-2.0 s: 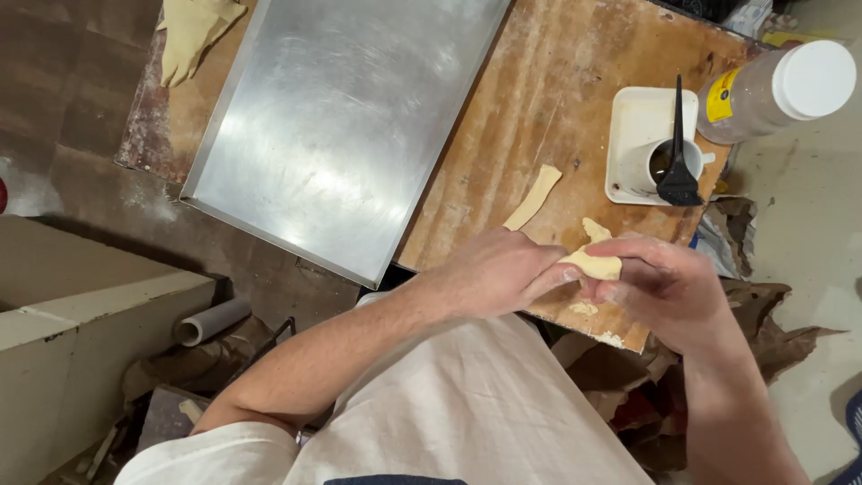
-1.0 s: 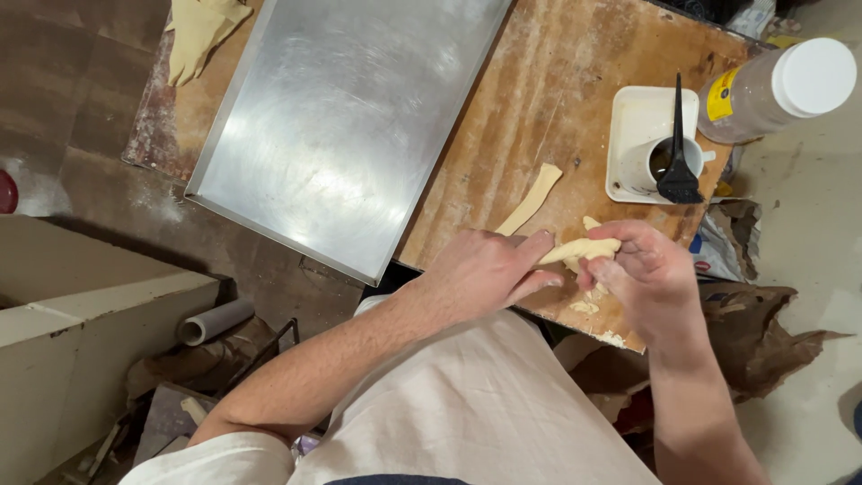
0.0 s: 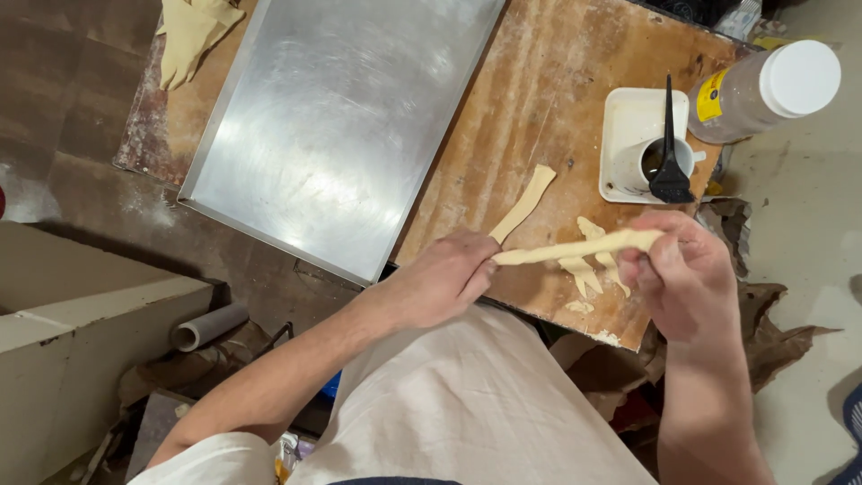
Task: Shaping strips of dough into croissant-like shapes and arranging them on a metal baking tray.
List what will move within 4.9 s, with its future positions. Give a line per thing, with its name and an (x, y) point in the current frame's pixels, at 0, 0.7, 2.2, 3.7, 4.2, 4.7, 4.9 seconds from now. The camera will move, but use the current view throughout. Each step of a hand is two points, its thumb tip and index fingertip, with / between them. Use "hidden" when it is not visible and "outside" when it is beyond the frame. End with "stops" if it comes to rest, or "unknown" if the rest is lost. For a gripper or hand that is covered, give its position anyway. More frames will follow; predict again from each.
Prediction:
dough strip coiled into a spiral: (576, 249) (548, 243) (515, 218) (471, 171) (505, 170) (472, 157) (473, 150)
left hand: (507, 264)/(494, 261) (442, 278)/(454, 262) (428, 252)/(404, 244) (448, 161)/(438, 163) (472, 217)/(464, 215) (471, 196)/(466, 134) (465, 181)/(464, 130)
right hand: (659, 241)/(642, 227) (615, 240)/(617, 222) (624, 204)/(618, 184) (489, 219)/(484, 216) (532, 165)/(545, 139) (479, 204)/(513, 152) (456, 213)/(494, 182)

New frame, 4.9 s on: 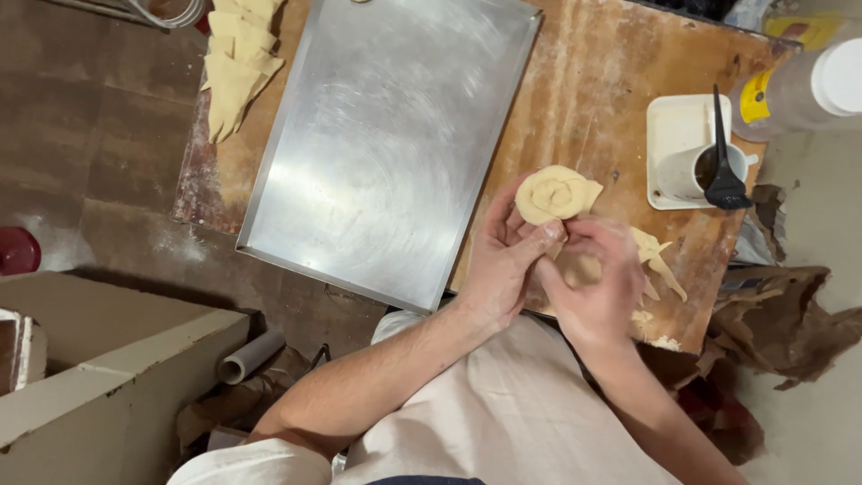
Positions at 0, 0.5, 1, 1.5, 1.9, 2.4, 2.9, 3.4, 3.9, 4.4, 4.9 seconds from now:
dough strip coiled into a spiral: (555, 194) (534, 185) (529, 211) (551, 240) (533, 249) (541, 259) (550, 240) (562, 255) (569, 245) (565, 247) (563, 254)
left hand: (555, 227)/(541, 174) (523, 190)/(516, 182) (521, 214)/(521, 194) (550, 250)/(542, 223) (536, 250)/(525, 235) (549, 262)/(530, 253) (543, 242)/(535, 236) (560, 247)/(559, 230) (563, 252)/(560, 219) (563, 256)/(560, 225) (561, 263)/(551, 240)
right hand: (540, 254)/(580, 224) (626, 247)/(618, 241) (634, 226)/(627, 220) (587, 210)/(606, 168) (547, 240)/(539, 214) (558, 244)/(540, 213) (560, 267)/(566, 214) (574, 267)/(568, 227) (576, 250)/(577, 225) (579, 251)/(572, 239) (570, 270)/(567, 242)

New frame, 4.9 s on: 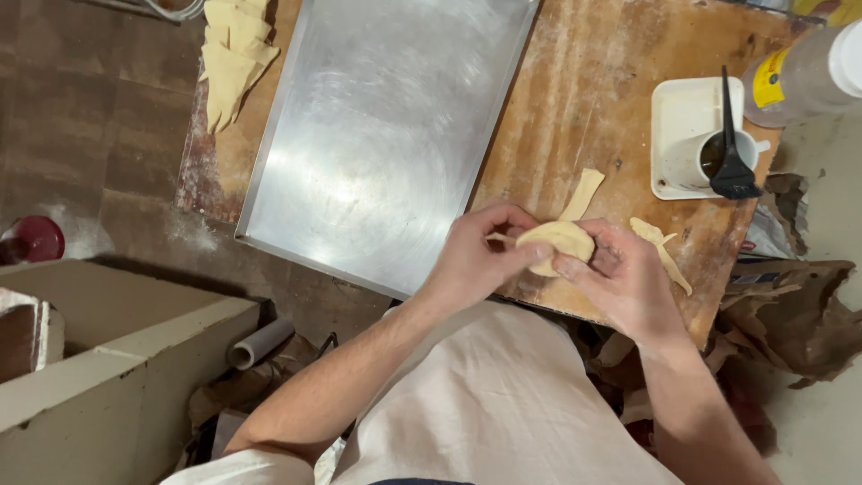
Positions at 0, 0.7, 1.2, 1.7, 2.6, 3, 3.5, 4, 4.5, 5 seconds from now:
dough strip coiled into a spiral: (556, 247) (445, 73) outside outside outside stops
metal baking tray: (384, 135) (384, 135) (384, 135) (384, 135) (384, 135) (384, 135) (384, 135) (396, 134) (543, 154) (504, 133)
flat dough strip: (582, 197) (582, 197) (582, 197) (582, 197) (582, 197) (582, 197) (614, 214) (608, 230) stops
left hand: (550, 255)/(541, 231) (370, 83)/(362, 61) (294, 192)/(294, 178) (285, 199)/(285, 184) (557, 272)/(558, 256) (573, 255)/(554, 233) (490, 292)/(471, 258) (266, 134)/(264, 128) (315, 108)/(312, 95) (222, 66)/(228, 53)
right hand: (561, 263)/(560, 234) (434, 40)/(443, 35) outside (366, 22)/outside (669, 286)/(683, 278) (661, 293)/(674, 276) (546, 264)/(558, 218) (472, 223)/(486, 219) (587, 234)/(601, 252) (406, 183)/(416, 161)

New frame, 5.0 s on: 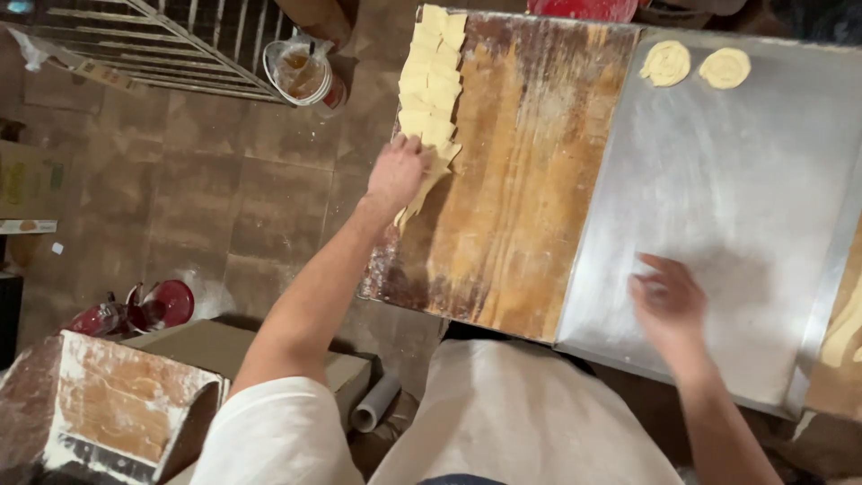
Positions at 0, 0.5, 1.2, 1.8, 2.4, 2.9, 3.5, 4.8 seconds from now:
dough triangle / croissant 1: (426, 168) (497, 240) (481, 243) (513, 179) (489, 211) (490, 194) (492, 174) (664, 96)
left hand: (424, 171)/(429, 158) (477, 215)/(478, 210) (481, 299)/(468, 252) (531, 195)/(520, 148) (472, 244)/(486, 220) (529, 187)/(514, 154) (531, 182)/(531, 142) (471, 227)/(472, 213)
right hand: (634, 279)/(642, 256) (497, 212)/(502, 203) (478, 227)/(482, 216) (536, 148)/(543, 144) (502, 167)/(518, 162) (534, 136)/(534, 143) (532, 130)/(534, 138) (533, 191)/(531, 175)

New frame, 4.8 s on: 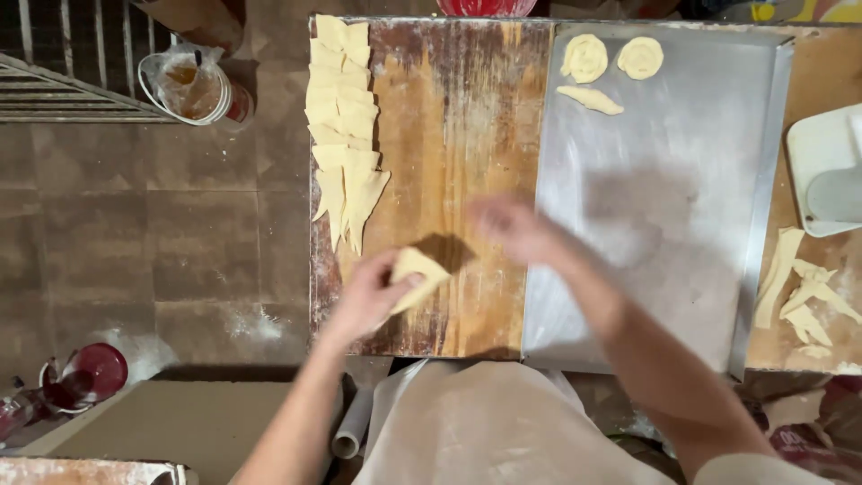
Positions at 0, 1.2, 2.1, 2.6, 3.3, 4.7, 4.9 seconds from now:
dough triangle / croissant 2: (418, 276) (432, 280) (448, 216) (442, 228) (443, 169) stops
left hand: (419, 282)/(417, 262) (439, 351)/(423, 302) (443, 245)/(445, 220) (478, 224)/(473, 184) (406, 276)/(387, 232) (550, 108)/(549, 93) (548, 118)/(541, 94)
right hand: (477, 226)/(471, 206) (434, 272)/(430, 253) (441, 198)/(457, 192) (471, 159)/(473, 163) (443, 167)/(468, 119) (590, 128)/(604, 121) (586, 128)/(606, 126)

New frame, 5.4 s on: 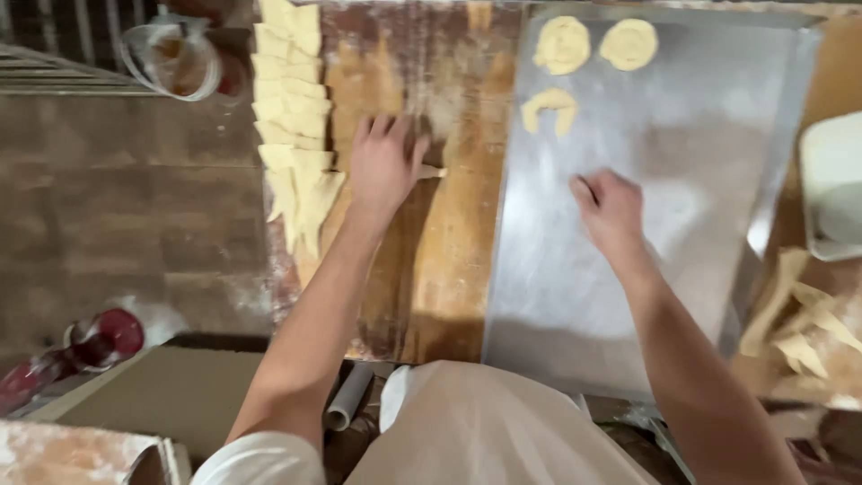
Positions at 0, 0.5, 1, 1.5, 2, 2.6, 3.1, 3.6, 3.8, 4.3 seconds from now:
dough triangle / croissant 2: (420, 171) (553, 157) (554, 136) (553, 141) (541, 146) stops
dough triangle / croissant 3: hidden hidden hidden hidden hidden hidden (278, 208) (385, 299) (384, 283) (371, 294)
left hand: (424, 139)/(411, 122) (525, 163)/(538, 144) (526, 147)/(530, 146) (536, 165)/(516, 137) (279, 226)/(265, 213) (229, 244)/(207, 208) (273, 197)/(255, 178) (379, 278)/(381, 269) (370, 261)/(371, 255) (364, 344)/(356, 319)
right hand: (572, 181)/(590, 193) (560, 166)/(571, 151) (562, 151)/(581, 156) (559, 173)/(588, 171) (540, 258)/(543, 242) (519, 243)/(525, 218) (463, 318)/(475, 300) (389, 274)/(390, 264) (395, 261)/(398, 252) (389, 274)/(390, 257)

